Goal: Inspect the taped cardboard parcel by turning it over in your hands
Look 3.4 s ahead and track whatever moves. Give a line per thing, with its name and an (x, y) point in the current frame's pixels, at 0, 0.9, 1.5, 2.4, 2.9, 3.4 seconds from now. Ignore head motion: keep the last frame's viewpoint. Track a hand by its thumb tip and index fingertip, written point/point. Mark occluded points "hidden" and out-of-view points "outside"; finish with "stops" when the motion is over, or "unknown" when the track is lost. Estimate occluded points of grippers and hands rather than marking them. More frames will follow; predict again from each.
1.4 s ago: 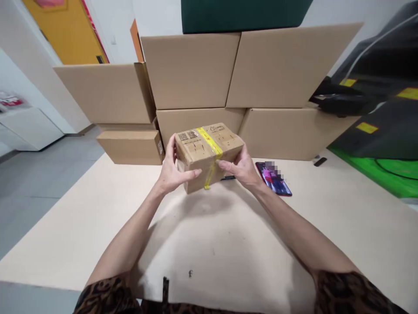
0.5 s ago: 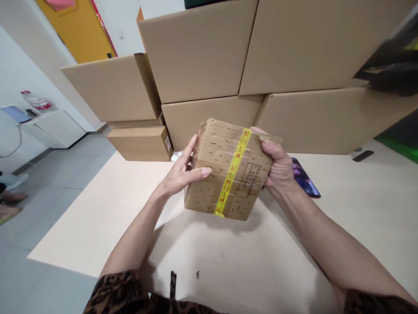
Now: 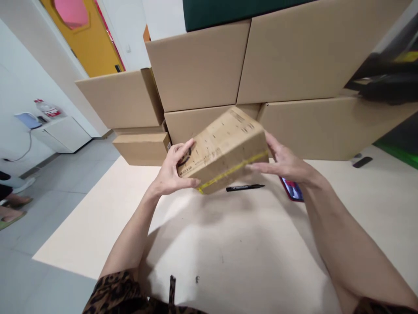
cardboard parcel with yellow tape: (224, 150) (229, 154) (225, 175) (220, 157) (218, 143) (235, 134)
left hand: (199, 186)/(195, 140) (187, 181)/(180, 130) (192, 159)/(185, 134) (181, 149)/(189, 151) unknown

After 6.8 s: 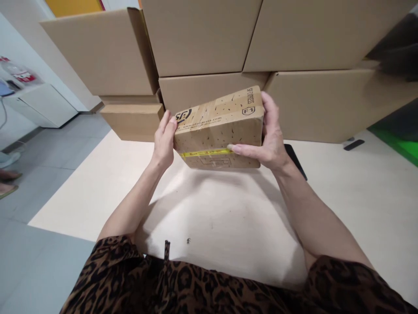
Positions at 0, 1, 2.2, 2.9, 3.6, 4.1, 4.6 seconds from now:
cardboard parcel with yellow tape: (220, 130) (225, 136) (231, 147) (231, 143) (226, 144) (230, 145) (225, 151)
left hand: (174, 118)/(176, 108) (210, 153)/(203, 119) (242, 199)/(252, 169) (208, 152)/(190, 124) (199, 162)/(204, 135) (211, 154)/(205, 128) (198, 139)/(195, 138)

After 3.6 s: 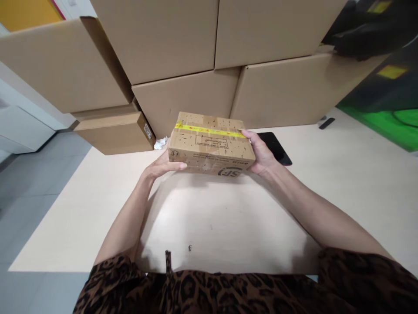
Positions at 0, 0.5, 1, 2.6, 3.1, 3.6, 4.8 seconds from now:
cardboard parcel with yellow tape: (211, 144) (215, 144) (211, 151) (228, 150) (223, 140) (219, 132) (241, 169)
left hand: (186, 167)/(189, 138) (197, 157)/(188, 132) (183, 143)/(180, 142) (194, 175)/(193, 129) (194, 176)/(181, 134) (195, 169)/(178, 131) (227, 196)/(215, 135)
right hand: (239, 130)/(224, 133) (240, 131)/(232, 131) (230, 140)/(232, 137) unknown

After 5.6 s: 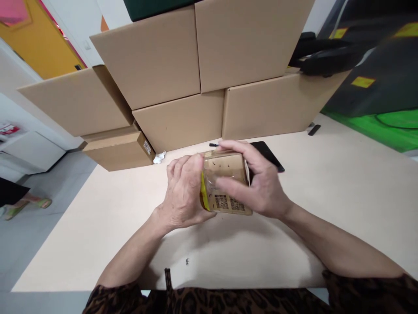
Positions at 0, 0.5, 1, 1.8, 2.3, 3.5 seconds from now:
cardboard parcel with yellow tape: (225, 181) (213, 175) (207, 169) (194, 152) (200, 160) (201, 142)
left hand: (218, 196)/(201, 155) (211, 192)/(186, 147) (208, 199)/(157, 136) (198, 198)/(126, 134) (195, 174)/(155, 135) (158, 151)/(153, 129)
right hand: (216, 178)/(218, 151) (210, 193)/(212, 140) (233, 141)/(220, 125) (238, 153)/(224, 115) (225, 157)/(230, 113) (231, 144)/(218, 132)

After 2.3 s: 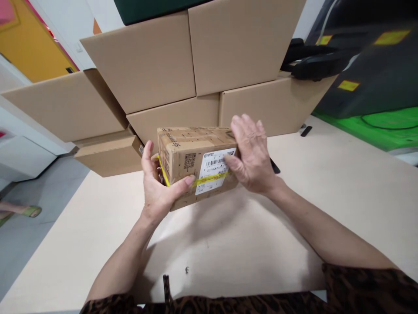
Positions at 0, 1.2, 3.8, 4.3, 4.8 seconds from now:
cardboard parcel with yellow tape: (198, 165) (198, 147) (220, 161) (226, 159) (221, 159)
left hand: (192, 180)/(151, 141) (154, 158)/(149, 134) (163, 170)/(170, 140) (165, 162)/(173, 140) (182, 165)/(170, 163)
right hand: (222, 161)/(226, 118) (228, 148)/(215, 135) (232, 173)/(258, 109) (248, 142)/(262, 121) (241, 147)/(262, 119)

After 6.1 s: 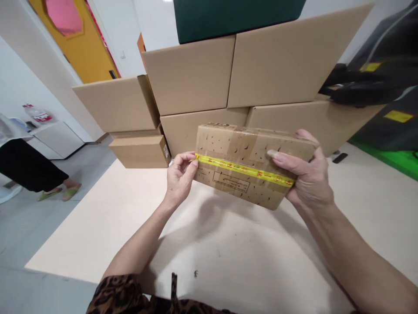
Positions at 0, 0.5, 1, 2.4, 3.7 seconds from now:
cardboard parcel with yellow tape: (248, 165) (230, 159) (220, 156) (227, 153) (224, 158)
left hand: (199, 160)/(195, 159) (187, 153)/(185, 152) (181, 149)/(175, 152) (169, 149)/(184, 148) (182, 152)/(180, 149)
right hand: (268, 157)/(297, 133) (249, 144)/(281, 124) (236, 140)/(267, 118) (247, 139)/(272, 129) (245, 140)/(254, 133)

